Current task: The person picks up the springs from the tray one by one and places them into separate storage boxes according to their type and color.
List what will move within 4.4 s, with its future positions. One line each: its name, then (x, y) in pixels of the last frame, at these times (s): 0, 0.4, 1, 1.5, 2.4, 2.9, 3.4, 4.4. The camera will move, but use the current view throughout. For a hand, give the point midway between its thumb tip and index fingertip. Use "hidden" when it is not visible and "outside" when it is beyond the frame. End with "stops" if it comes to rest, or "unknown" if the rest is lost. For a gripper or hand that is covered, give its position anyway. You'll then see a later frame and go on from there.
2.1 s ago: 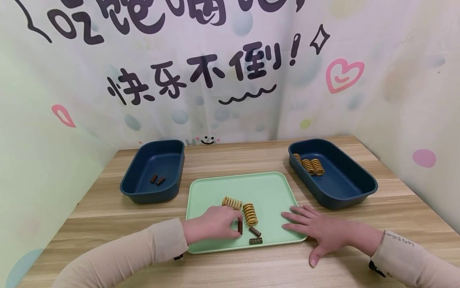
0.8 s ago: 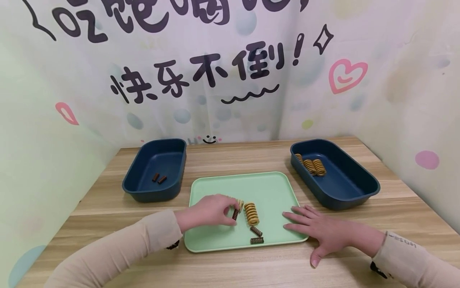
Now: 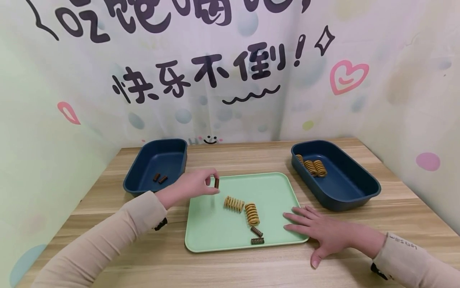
small brown spring: (216, 183) (201, 166) (179, 153) (170, 154) hidden hidden hidden hidden
left hand: (218, 186) (203, 170) (181, 154) (173, 156) (168, 172) (169, 175) (171, 166) (223, 180)

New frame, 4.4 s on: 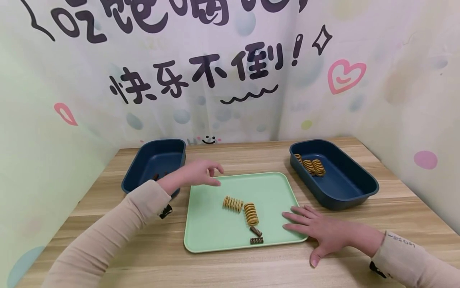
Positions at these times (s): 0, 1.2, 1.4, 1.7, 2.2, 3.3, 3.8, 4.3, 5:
small brown spring: (257, 241) (257, 241) (257, 241) (257, 240) (257, 239) (257, 238) (256, 232) (249, 223) (237, 206)
left hand: (222, 180) (256, 238) (256, 241) (256, 242) (257, 242) (257, 240) (256, 235) (249, 226) (236, 209)

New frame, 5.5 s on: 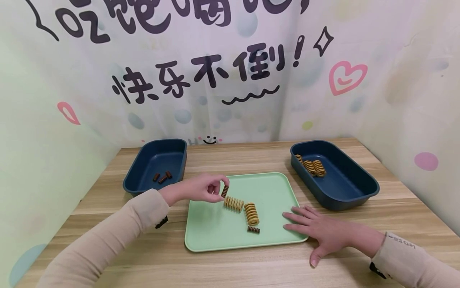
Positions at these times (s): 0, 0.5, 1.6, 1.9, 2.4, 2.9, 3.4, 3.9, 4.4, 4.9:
small brown spring: (225, 191) (203, 167) (172, 164) (170, 174) (167, 181) (168, 181) hidden hidden hidden hidden
left hand: (225, 194) (204, 169) (172, 166) (171, 174) (168, 182) (168, 183) (173, 172) (193, 168) (218, 184) (237, 199)

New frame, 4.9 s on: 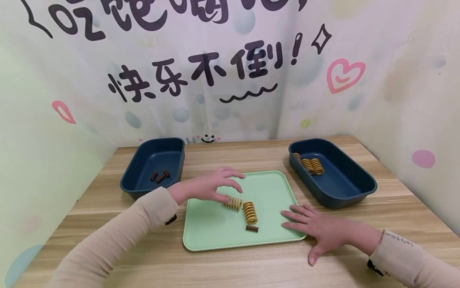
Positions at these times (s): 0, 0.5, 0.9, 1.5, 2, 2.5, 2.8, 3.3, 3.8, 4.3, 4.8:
small brown spring: (252, 228) (252, 228) (252, 228) (252, 228) (253, 228) (253, 228) (254, 227) (254, 220) (250, 206) (242, 197) (226, 183)
left hand: (235, 198) (247, 218) (251, 224) (252, 230) (252, 231) (252, 232) (253, 230) (253, 223) (250, 209) (242, 200) (227, 186)

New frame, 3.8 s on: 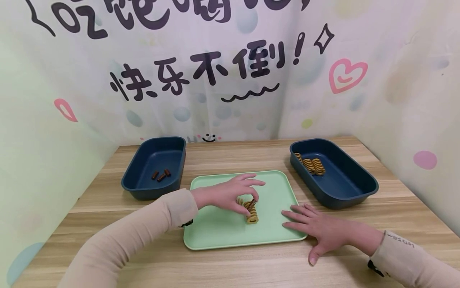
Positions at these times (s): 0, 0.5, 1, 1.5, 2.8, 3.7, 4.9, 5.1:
small brown spring: (252, 206) (244, 196) (227, 182) (208, 168) (172, 161) (165, 175) (166, 177) (167, 179)
left hand: (251, 209) (244, 200) (228, 185) (210, 170) (174, 162) (167, 177) (167, 176) (169, 169)

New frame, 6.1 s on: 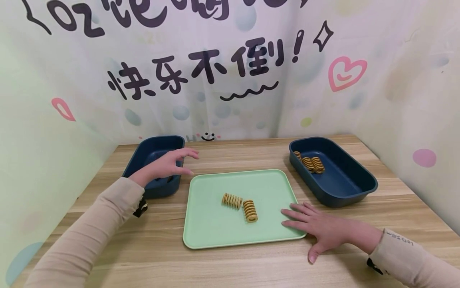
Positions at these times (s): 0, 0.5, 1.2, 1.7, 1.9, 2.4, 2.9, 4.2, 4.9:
large yellow spring: (232, 201) (232, 201) (232, 201) (232, 202) (231, 203) (230, 205) (228, 207) (220, 196) (203, 175)
left hand: (196, 165) (216, 182) (233, 198) (233, 201) (234, 202) (234, 204) (231, 208) (222, 199) (206, 178)

